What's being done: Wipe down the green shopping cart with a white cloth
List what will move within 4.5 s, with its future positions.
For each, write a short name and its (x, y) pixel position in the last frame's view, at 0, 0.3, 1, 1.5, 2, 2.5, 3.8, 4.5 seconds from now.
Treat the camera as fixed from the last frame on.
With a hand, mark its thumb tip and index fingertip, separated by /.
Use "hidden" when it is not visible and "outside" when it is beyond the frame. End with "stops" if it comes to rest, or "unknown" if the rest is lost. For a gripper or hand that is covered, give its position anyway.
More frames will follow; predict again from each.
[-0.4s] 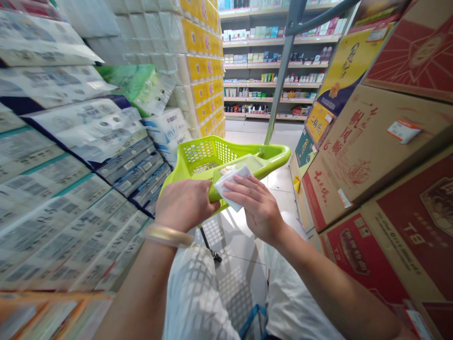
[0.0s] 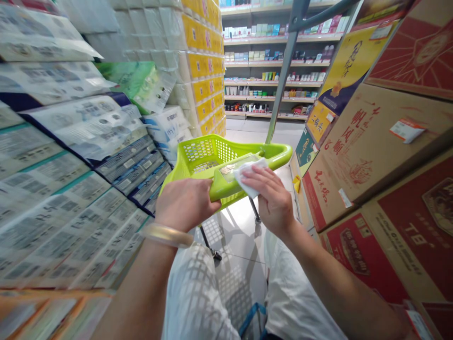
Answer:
white cloth: (251, 177) (264, 167) (233, 169) (244, 158) (248, 165) (243, 180) (249, 190) (259, 177)
right hand: (259, 186)/(240, 182) (268, 179)/(251, 171) (244, 174)/(225, 173) (246, 166)/(228, 165) (255, 175)/(235, 171) (256, 188)/(235, 183) (261, 200)/(244, 193) (263, 192)/(246, 182)

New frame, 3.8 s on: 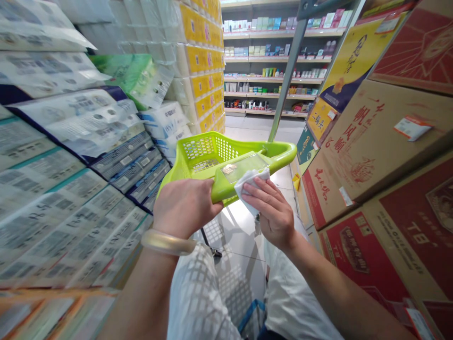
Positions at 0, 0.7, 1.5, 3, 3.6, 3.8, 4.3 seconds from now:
green shopping cart: (225, 166) (225, 167) (225, 170) (217, 171) (208, 174) stops
white cloth: (251, 188) (263, 175) (282, 164) (266, 179) (280, 173) (261, 186) (263, 185)
left hand: (220, 200)/(208, 195) (220, 199)/(209, 195) (213, 207)/(200, 203) (248, 193)/(244, 163) (229, 201)/(227, 171) (225, 200)/(224, 171) (228, 201)/(227, 172)
right hand: (264, 198)/(246, 192) (266, 190)/(249, 180) (287, 174)/(271, 165) (280, 188)/(261, 181) (285, 182)/(271, 174) (272, 196)/(254, 192) (269, 196)/(252, 191)

